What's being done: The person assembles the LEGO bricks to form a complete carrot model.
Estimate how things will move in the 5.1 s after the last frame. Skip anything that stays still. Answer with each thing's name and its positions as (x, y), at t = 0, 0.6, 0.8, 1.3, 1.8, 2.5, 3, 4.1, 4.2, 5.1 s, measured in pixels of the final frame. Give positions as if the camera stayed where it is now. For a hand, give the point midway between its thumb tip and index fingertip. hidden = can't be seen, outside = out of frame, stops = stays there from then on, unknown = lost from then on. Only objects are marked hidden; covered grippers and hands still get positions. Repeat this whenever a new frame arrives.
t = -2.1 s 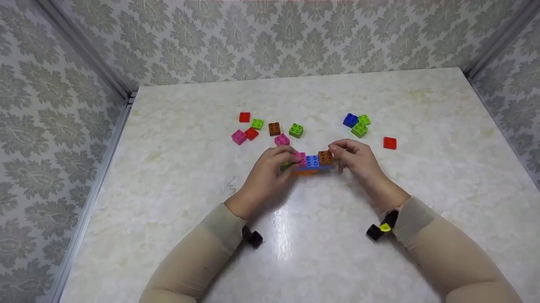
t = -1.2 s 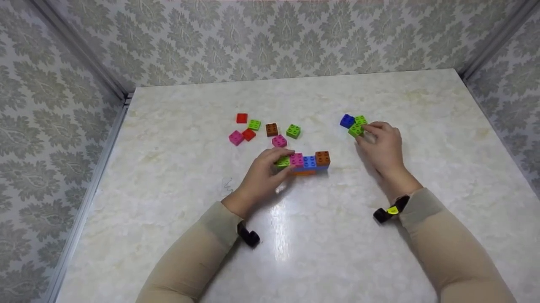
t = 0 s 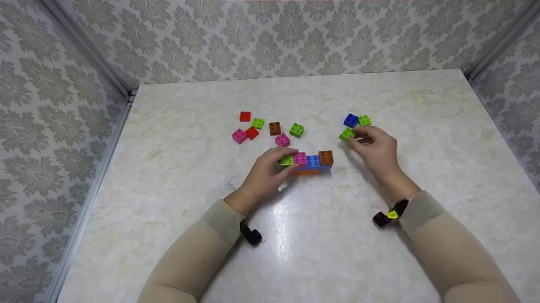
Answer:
lime green square brick: (347, 135) (336, 134) (330, 138) (319, 148) (314, 155) stops
left hand: (294, 157) (294, 157) (293, 157) (293, 157) (293, 157) (293, 157) (294, 158) (294, 157) (292, 154) (278, 137)
right hand: (343, 133) (333, 134) (328, 138) (317, 148) (312, 153) (309, 155) stops

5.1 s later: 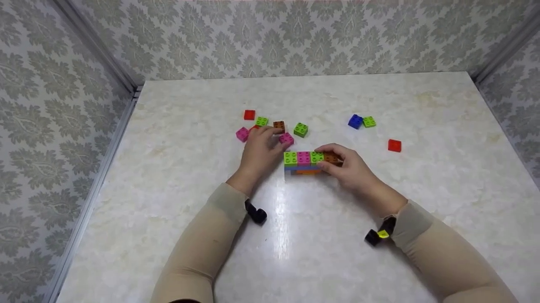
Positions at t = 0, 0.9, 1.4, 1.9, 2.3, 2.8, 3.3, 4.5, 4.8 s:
pink square brick: (286, 140) (288, 136) (291, 142) (297, 153) stops
dark blue square brick: (355, 121) (355, 121) (355, 121) (355, 121) (355, 121) (355, 121) (355, 121) (340, 122) (333, 126)
left hand: (282, 136) (282, 136) (285, 141) (293, 150) stops
right hand: (311, 156) (311, 156) (310, 156) (311, 156) (311, 156) (311, 156) (328, 130) (337, 121) (330, 124)

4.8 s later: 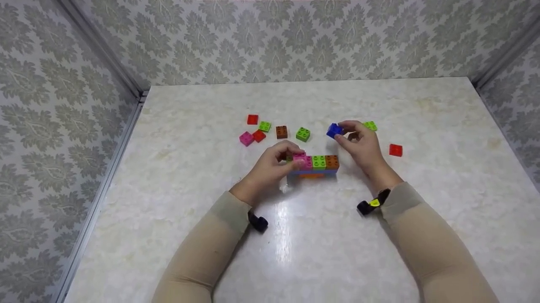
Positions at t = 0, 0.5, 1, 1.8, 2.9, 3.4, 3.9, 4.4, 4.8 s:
dark blue square brick: (335, 130) (327, 151) (327, 158) (327, 159) (325, 154) stops
pink square brick: (246, 138) (246, 138) (246, 138) (246, 138) (246, 138) (246, 136) (269, 131) (297, 141) (305, 144)
left hand: (299, 157) (299, 156) (299, 156) (299, 156) (244, 135) (243, 136) (266, 131) (291, 140) (297, 145)
right hand: (331, 129) (322, 148) (322, 155) (322, 157) (319, 152) stops

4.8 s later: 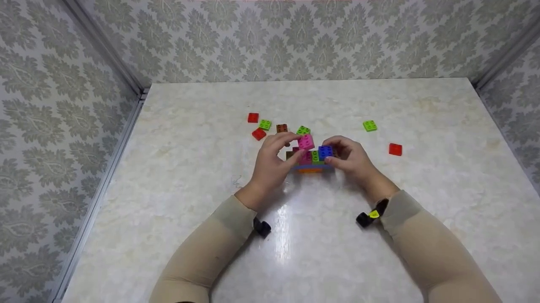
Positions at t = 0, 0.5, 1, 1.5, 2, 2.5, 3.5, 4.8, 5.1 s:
pink square brick: (305, 142) (311, 147) (312, 150) stops
left hand: (297, 143) (303, 148) (306, 151) (308, 151) (308, 152) (310, 153) (276, 128) (278, 130) (281, 130)

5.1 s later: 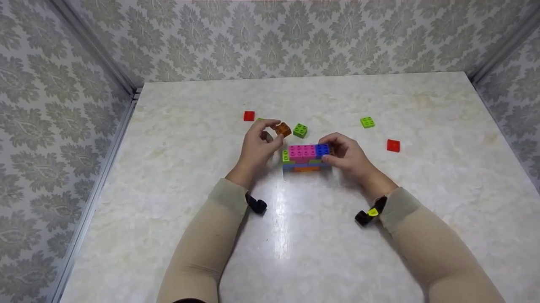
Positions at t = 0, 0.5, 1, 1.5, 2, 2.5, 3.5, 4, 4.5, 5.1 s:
brown square brick: (283, 130) (291, 134) (302, 146) stops
lime green square brick: (300, 130) (300, 130) (300, 130) (300, 130) (300, 130) (300, 130) (305, 126) (320, 124) (324, 132) (316, 146)
left hand: (278, 128) (287, 133) (298, 144) stops
right hand: (316, 149) (316, 149) (316, 149) (316, 149) (317, 134) (298, 121) (298, 124) (314, 125) (319, 130) (310, 144)

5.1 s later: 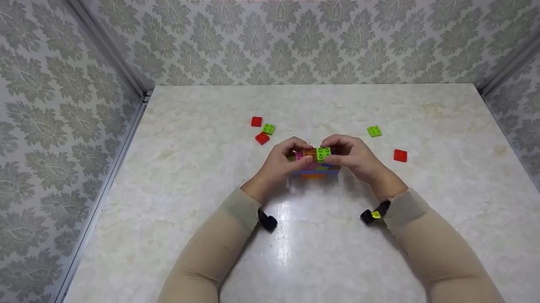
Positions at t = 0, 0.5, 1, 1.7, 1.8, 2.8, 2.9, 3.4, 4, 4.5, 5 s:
flat red square brick: (262, 138) (262, 138) (262, 138) (262, 138) (262, 138) (266, 136) (268, 135) (285, 140) (298, 147) (304, 152) (303, 151)
left hand: (307, 152) (307, 152) (306, 149) (251, 121) (254, 125) (263, 135) (264, 134) (282, 139) (295, 145) (301, 150) (304, 150)

